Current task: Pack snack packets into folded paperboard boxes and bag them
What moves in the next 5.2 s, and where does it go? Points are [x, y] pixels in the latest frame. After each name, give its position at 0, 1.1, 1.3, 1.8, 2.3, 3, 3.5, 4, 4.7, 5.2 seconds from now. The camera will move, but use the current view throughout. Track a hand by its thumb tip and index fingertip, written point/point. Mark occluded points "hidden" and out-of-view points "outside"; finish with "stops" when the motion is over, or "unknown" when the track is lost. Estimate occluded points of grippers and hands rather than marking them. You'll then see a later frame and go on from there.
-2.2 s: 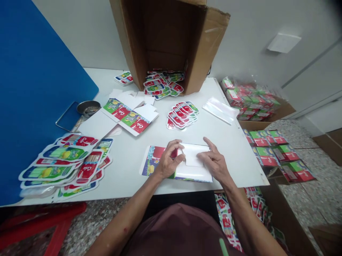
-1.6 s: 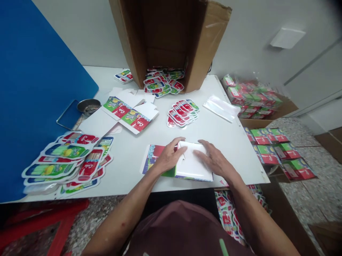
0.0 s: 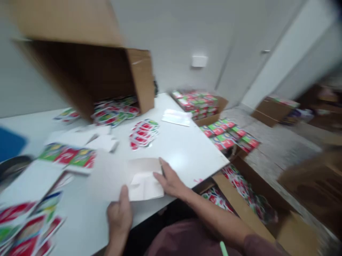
folded paperboard box with lid: [138, 178] [106, 182] [104, 183] [87, 185] stops
stack of red and green snack packets: [144, 132] [141, 136] [141, 136] [150, 155] [148, 186] [159, 183] [160, 181] [159, 178] [159, 178] [161, 181]
right hand: [152, 178]/[157, 160] [135, 133]/[144, 129] [140, 131]/[144, 130] [155, 150]/[151, 153] [129, 140]/[139, 128] [162, 162]/[158, 163] [136, 145]/[140, 136] [135, 149]/[137, 143] [162, 161]/[157, 159] [164, 149]/[154, 161]

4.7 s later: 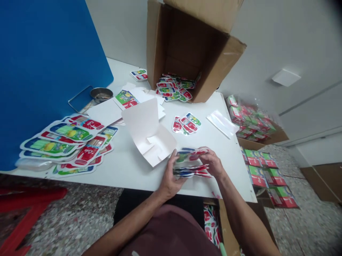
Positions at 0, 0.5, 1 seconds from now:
left hand: [189, 175]/[179, 157] [188, 178]/[181, 159] [189, 180]/[185, 168]
right hand: [203, 156]/[199, 151] [213, 148]/[193, 150] [182, 126]/[187, 122]

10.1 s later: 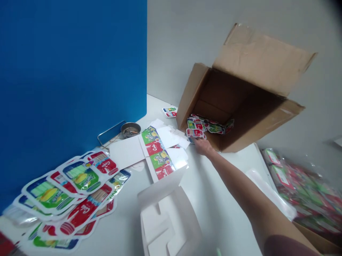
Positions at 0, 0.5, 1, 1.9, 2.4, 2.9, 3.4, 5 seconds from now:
small bunch of red and green snack packets: [196, 134] [197, 137] [250, 203] hidden hidden hidden hidden hidden
right hand: [198, 146]/[193, 139] [199, 148]/[195, 141] [258, 218]/[252, 199] outside outside outside/[252, 244] outside outside

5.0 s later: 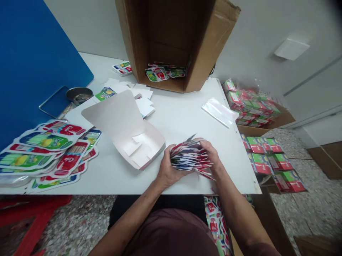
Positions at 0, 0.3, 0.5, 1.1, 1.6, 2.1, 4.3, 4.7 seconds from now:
red and green snack packet: hidden hidden hidden hidden hidden hidden [159, 78] [189, 120]
right hand: [199, 142]/[192, 143] [201, 141]/[192, 145] [200, 142]/[191, 138] [220, 147]/[194, 142] [193, 169]/[191, 142] [195, 169]/[191, 144] [159, 77]/[162, 76] [191, 121]/[191, 118]

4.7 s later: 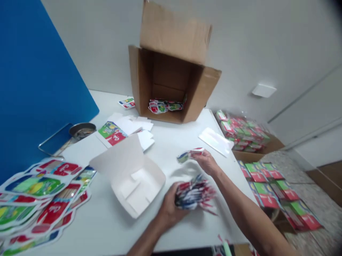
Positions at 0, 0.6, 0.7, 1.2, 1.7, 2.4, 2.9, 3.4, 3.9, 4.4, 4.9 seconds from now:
folded paperboard box with lid: [134, 179] [134, 179] [134, 179] [134, 179] [134, 179] [134, 179] [134, 179] [134, 179] [149, 176] [158, 175] [158, 174]
stack of red and green snack packets: [194, 194] [198, 194] [197, 192] [198, 191] [200, 201] [141, 181] [135, 188] [138, 190] [150, 189] [159, 188] [158, 187]
red and green snack packet: [190, 154] [198, 176] [199, 176] hidden hidden hidden hidden hidden hidden hidden hidden
left hand: [194, 208]/[189, 185] [197, 207]/[184, 180] [196, 207]/[182, 180] [198, 208]/[188, 183] [202, 221]/[182, 188] [134, 179]/[125, 191] [130, 197]/[115, 180] [137, 201]/[134, 188] [134, 196]/[129, 181] [146, 195]/[142, 178] [145, 189]/[148, 180]
right hand: [193, 156]/[192, 152] [203, 178]/[198, 179] [204, 181]/[198, 179] [222, 175]/[203, 177] [207, 197]/[204, 185] [139, 173]/[148, 165] [134, 177]/[144, 158] [143, 177]/[140, 173] [168, 184]/[169, 170] [170, 185]/[173, 167] [170, 181]/[166, 172]

